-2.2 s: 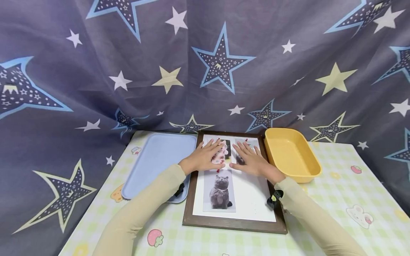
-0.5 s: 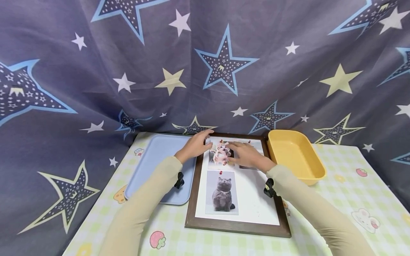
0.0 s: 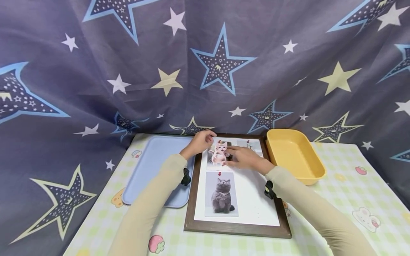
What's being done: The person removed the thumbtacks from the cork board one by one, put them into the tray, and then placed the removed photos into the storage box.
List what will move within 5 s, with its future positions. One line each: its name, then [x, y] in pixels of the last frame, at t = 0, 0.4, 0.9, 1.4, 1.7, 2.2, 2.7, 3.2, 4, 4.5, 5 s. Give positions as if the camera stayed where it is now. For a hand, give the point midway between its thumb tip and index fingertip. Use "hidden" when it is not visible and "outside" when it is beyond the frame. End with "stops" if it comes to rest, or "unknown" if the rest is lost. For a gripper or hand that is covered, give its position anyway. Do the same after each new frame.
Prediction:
left hand: [209, 138] [212, 138] [213, 141] stops

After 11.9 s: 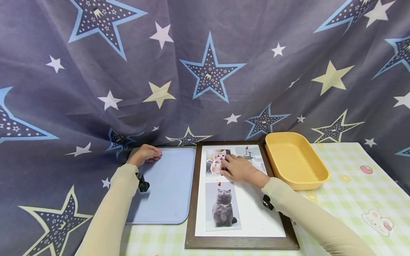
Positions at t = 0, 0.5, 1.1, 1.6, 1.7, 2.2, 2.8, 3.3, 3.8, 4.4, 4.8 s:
red thumbtack: [160, 156] [160, 158] [161, 158] [162, 157] [162, 157] [164, 156] [175, 152] stops
left hand: [157, 154] [158, 155] [158, 156] [159, 156] [159, 156] [159, 156] [159, 155] [159, 155] [161, 148] [181, 140] [190, 143]

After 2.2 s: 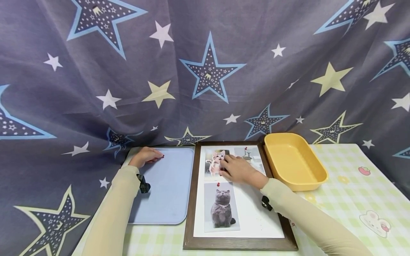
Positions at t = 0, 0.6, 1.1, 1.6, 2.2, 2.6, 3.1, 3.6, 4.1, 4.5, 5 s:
red thumbtack: [163, 156] [173, 152] stops
left hand: [158, 156] [158, 155] [158, 155] [160, 148] [180, 140] [189, 143] [196, 148] [199, 153] stops

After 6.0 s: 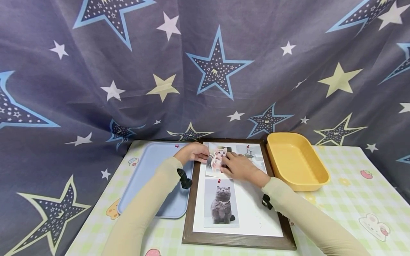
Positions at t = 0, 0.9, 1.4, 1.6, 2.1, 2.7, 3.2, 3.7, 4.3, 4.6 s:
right hand: [217, 166] [218, 166] [217, 160] [219, 156] [241, 140] [288, 142] [302, 146] [306, 148] [307, 150] [308, 150]

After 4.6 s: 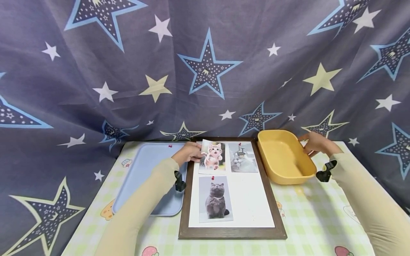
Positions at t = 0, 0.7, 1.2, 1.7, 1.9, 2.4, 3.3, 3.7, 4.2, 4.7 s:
pink and white kitten photo: [213, 157] [211, 154] [215, 148] [227, 140] [232, 138] [245, 137] [261, 143] [263, 144] [261, 147] [268, 150]
left hand: [198, 152] [197, 148] [202, 140] [212, 134] [217, 132] [228, 131] [244, 137] [247, 137] [246, 140] [253, 142]

